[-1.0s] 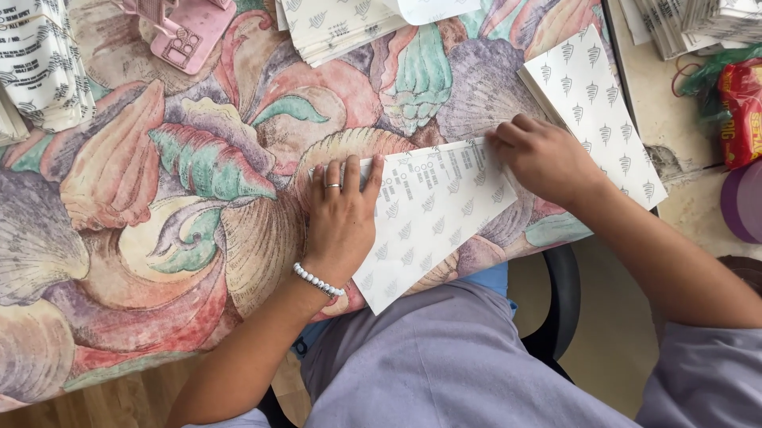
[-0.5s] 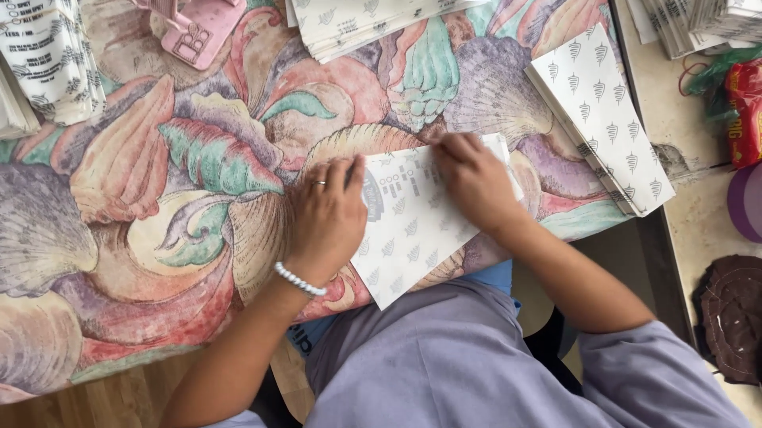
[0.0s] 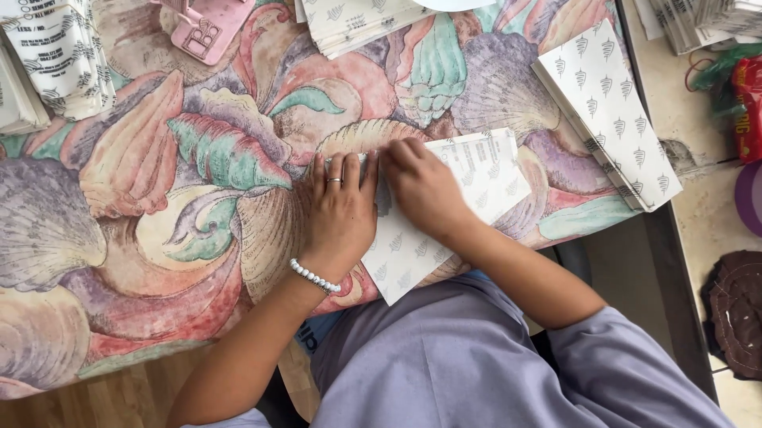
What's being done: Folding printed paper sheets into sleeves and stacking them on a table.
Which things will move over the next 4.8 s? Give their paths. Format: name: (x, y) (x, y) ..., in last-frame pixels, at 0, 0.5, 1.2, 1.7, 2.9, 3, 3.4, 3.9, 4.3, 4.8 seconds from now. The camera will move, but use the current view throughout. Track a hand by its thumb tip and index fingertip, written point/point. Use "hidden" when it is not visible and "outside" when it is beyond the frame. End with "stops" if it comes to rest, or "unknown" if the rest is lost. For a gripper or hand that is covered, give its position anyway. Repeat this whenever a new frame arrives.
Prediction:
white printed paper sheet: (431, 209) (432, 209) (417, 211) (422, 209) (433, 83) (430, 91) (464, 162) (449, 172) (435, 155) (453, 172)
left hand: (368, 200)/(372, 155) (367, 195)/(376, 156) (341, 198)/(346, 159) (342, 198)/(347, 162) (381, 128)/(377, 125) (384, 141)/(384, 135) (299, 158)/(321, 125) (353, 166)/(359, 144) (337, 180)/(343, 171) (377, 233)/(381, 224)
right hand: (396, 163)/(392, 159) (488, 146)/(483, 143) (468, 146)/(464, 145) (461, 152)/(457, 150) (457, 113)/(461, 106) (462, 115)/(467, 116) (456, 125)/(445, 112) (440, 130)/(420, 104) (437, 215)/(434, 207) (417, 255)/(409, 238)

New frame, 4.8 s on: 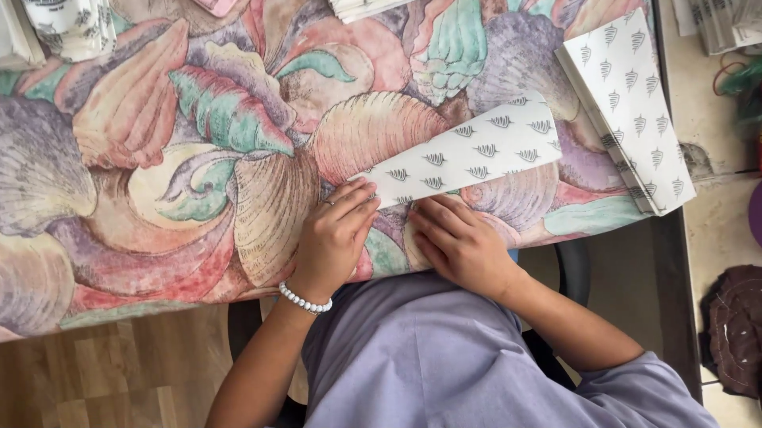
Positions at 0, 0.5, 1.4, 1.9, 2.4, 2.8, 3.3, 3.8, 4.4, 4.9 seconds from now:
white printed paper sheet: (462, 152) (454, 152) (450, 153) stops
left hand: (377, 209)/(382, 200) (371, 208)/(377, 201) (366, 214)/(381, 205) (367, 208)/(379, 197) (369, 209)/(379, 195) (370, 210)/(377, 196) (372, 210)/(377, 197) (366, 209)/(376, 200) (381, 207)/(403, 200) (383, 207)/(396, 197)
right hand: (416, 235)/(409, 216) (419, 198)/(415, 197) (465, 187)/(463, 185) (482, 184)/(477, 181) (490, 178)/(486, 177) (447, 191)/(444, 191) (388, 186)/(382, 167) (499, 117)/(495, 109) (484, 183)/(472, 180) (500, 173)/(495, 171)

